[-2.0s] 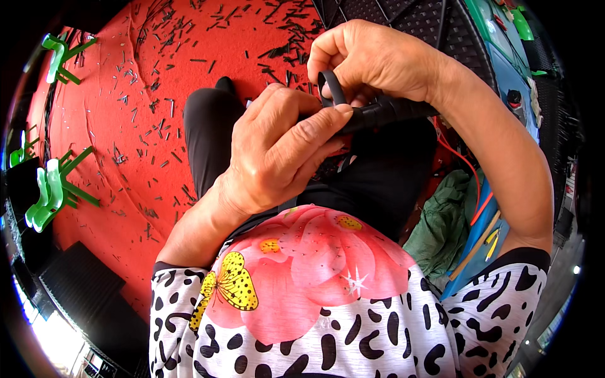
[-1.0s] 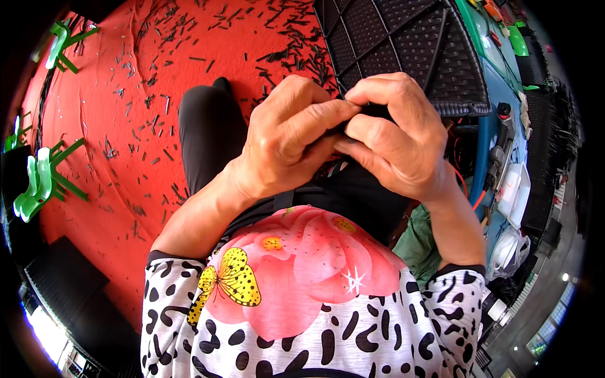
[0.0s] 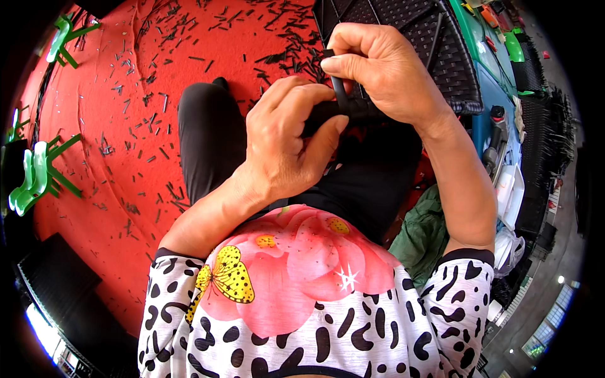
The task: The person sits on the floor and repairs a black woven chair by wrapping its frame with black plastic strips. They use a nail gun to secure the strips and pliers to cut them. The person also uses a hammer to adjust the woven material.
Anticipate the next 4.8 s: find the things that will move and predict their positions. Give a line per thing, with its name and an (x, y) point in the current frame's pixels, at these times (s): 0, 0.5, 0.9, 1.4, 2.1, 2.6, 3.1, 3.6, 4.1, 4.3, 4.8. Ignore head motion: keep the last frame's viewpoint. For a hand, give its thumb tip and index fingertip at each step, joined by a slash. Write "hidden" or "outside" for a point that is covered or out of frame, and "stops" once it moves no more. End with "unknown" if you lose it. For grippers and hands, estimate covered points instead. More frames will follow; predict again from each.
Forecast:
black woven chair: (392, 80) (393, 83) (415, 90) (439, 84) (410, 87) (373, 76) (363, 73) (374, 75) (421, 85) (424, 86) (399, 77)
gray pneumatic nail gun: (495, 142) (495, 142) (495, 142) (490, 135) (526, 183) (473, 189) (474, 184) (469, 185) (508, 173) (493, 167) (495, 152)
short black plastic strip: (337, 83) (315, 80) hidden hidden hidden hidden hidden hidden hidden hidden (272, 79)
left hand: (337, 122)/(334, 98) (330, 126)/(339, 99) (318, 114)/(330, 92) (346, 115)/(353, 90) (348, 120)/(351, 95) (349, 126)/(343, 100) (350, 126)/(343, 100) (340, 126)/(336, 99) (329, 114)/(326, 93) (308, 106)/(309, 99) (270, 101)/(271, 85)
right hand: (323, 64)/(340, 73) (316, 89)/(329, 92) (440, 99)/(450, 96) (480, 124)/(489, 137) (516, 206)/(513, 192) (443, 287)/(448, 248) (455, 283)/(459, 206) (450, 280)/(451, 198) (501, 178)/(501, 173) (486, 165)/(490, 168) (494, 141)/(501, 147)

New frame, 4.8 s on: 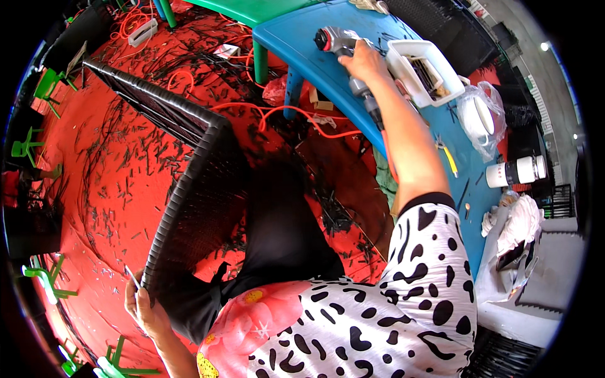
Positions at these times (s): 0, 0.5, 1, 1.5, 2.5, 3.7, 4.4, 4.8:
black woven chair: (194, 161) (191, 166) (158, 224) (145, 237) (143, 245) (138, 252) (137, 249) (139, 257)
yellow-handled pliers: (446, 156) (439, 155) (452, 150) (139, 294) (446, 155) (425, 216) stops
short black plastic strip: (133, 277) (124, 274) (143, 266) (151, 270) hidden hidden hidden hidden
long black plastic strip: hidden hidden hidden hidden (143, 287) (153, 282) (114, 280) (102, 288)
left hand: (139, 293)/(141, 272) (140, 281)/(132, 272) (164, 280)/(144, 274) (164, 283)/(143, 276) (169, 287)/(112, 277) (152, 284)/(141, 286) (155, 269)/(144, 281) (155, 272)/(143, 280)
right hand: (346, 58)/(361, 51) (434, 150)/(454, 154) (453, 128)/(451, 127) (186, 250)/(154, 241) (441, 139)/(453, 130) (151, 295)/(152, 289) (127, 297)/(141, 294) (118, 303)/(135, 300)

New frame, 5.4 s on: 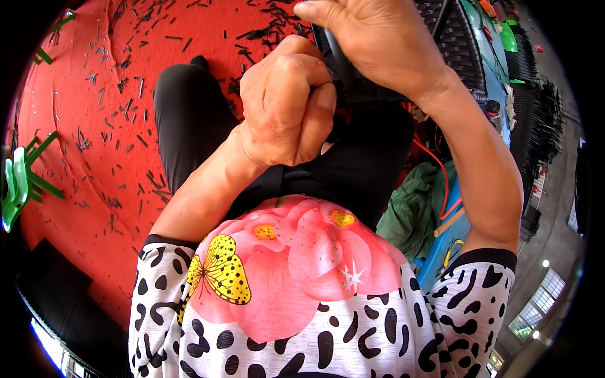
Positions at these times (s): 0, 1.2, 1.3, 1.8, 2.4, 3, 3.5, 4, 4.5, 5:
black woven chair: (397, 76) (416, 77) (423, 81) (416, 86) (415, 87) (417, 97) (413, 95) (416, 80) stops
long black plastic strip: (336, 52) (326, 83) (304, 64) (294, 55) (292, 51) (314, 37) (325, 51) (327, 51) (332, 63) (334, 67)
left hand: (325, 85)/(326, 81) (331, 106)/(361, 88) (320, 111)/(352, 98) (302, 109)/(328, 106) (313, 105)/(345, 91) (313, 102)/(347, 84) (306, 100)/(338, 81) (313, 111)/(344, 85) (313, 112)/(348, 91) (319, 117)/(353, 94)
right hand: (307, 6)/(337, 14) (305, 79)/(322, 79) (301, 77)/(315, 74) (301, 70)/(298, 71) (302, 71)/(303, 70) (313, 54)/(292, 32) (329, 39)/(293, 28) (329, 30)/(309, 35) (327, 59)/(315, 58) (323, 72)/(318, 62)

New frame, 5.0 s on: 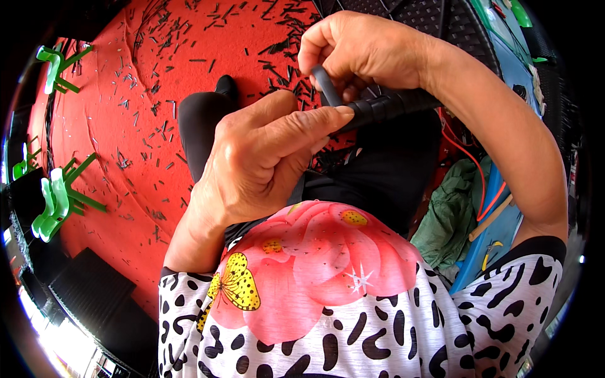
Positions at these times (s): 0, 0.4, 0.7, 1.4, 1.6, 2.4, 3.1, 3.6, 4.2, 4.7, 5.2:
black woven chair: (406, 80) (398, 76) (398, 61) (391, 37) (394, 39) (399, 47) (401, 45) (401, 50) (403, 53) (406, 51) (417, 65)
long black plastic strip: (325, 85) (328, 92) (332, 92) (336, 100) stops
left hand: (315, 137)/(341, 111) (319, 137)/(346, 112) (313, 138)/(346, 112) (321, 144)/(354, 117) (321, 144)/(354, 118) (314, 142)/(350, 117) (312, 143)/(351, 117) (315, 141)/(352, 117) (315, 144)/(352, 118) (314, 140)/(347, 116) (320, 135)/(343, 114)
right hand: (319, 90)/(313, 81) (327, 104)/(314, 99) (331, 112)/(319, 98) (340, 124)/(326, 116) (333, 128)/(325, 122) (339, 108)/(323, 103) (329, 117)/(319, 108) (333, 119)/(317, 112) (337, 124)/(320, 121) (334, 112)/(309, 103) (353, 137)/(359, 114)

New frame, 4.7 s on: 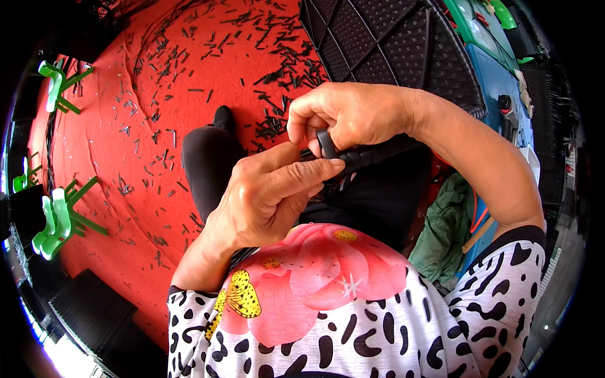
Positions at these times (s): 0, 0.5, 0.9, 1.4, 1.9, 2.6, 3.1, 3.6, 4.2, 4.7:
black woven chair: (388, 94) (395, 109) (411, 118) (395, 124) (380, 119) (377, 119) (377, 123) (374, 123) (370, 123) (392, 124)
long black plastic strip: (326, 144) (324, 148) (330, 174) (337, 213) (348, 216) (351, 187) (334, 192) (346, 201) (327, 170) (325, 130)
left hand: (309, 181)/(335, 160) (314, 176)/(332, 158) (304, 173)/(321, 157) (314, 173)/(329, 144) (314, 172)/(325, 146) (314, 173)/(327, 145) (315, 173)/(325, 147) (319, 174)/(327, 148) (315, 181)/(320, 154) (327, 163)/(312, 149)
right hand: (325, 154)/(304, 145) (341, 179)/(344, 162) (322, 187)/(337, 184) (345, 235)/(363, 235) (335, 196)/(334, 199) (350, 163)/(351, 159) (344, 167)/(346, 148) (336, 183)/(335, 174) (335, 158)/(338, 155) (327, 150)/(338, 142)

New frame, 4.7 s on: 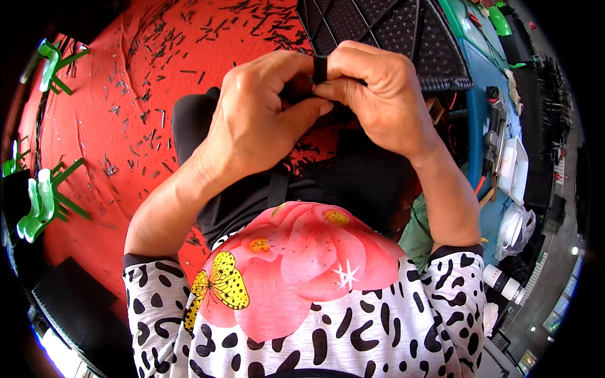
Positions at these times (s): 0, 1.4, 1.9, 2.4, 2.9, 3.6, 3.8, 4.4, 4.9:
black woven chair: (383, 66) (452, 98) (457, 85) (460, 79) (450, 77) (463, 85) (462, 83) (456, 77) (436, 84)
gray pneumatic nail gun: (494, 128) (494, 128) (494, 128) (494, 128) (494, 128) (494, 128) (494, 128) (492, 118) (553, 156)
wooden-handled hammer: (486, 198) (486, 198) (486, 198) (486, 198) (486, 198) (484, 213) (492, 209) (480, 222) (480, 222)
long black plastic strip: (320, 70) (420, 34) (416, 40) (414, 42) (399, 32) (419, 50) (414, 48) (406, 57) (387, 41)
left hand: (320, 105)/(306, 88) (427, 58)/(418, 51) (420, 55)/(416, 55) (418, 58)/(415, 58) (406, 51)/(399, 51) (423, 65)/(420, 65) (421, 65)/(416, 63) (410, 74)/(407, 69) (391, 65)/(373, 60)
right hand: (321, 88)/(332, 80) (448, 102)/(472, 91) (494, 163)/(499, 165) (491, 201)/(493, 202) (482, 261)/(482, 262) (482, 192)/(489, 200) (494, 169)/(501, 173) (486, 121)/(494, 123) (533, 140)/(534, 141)

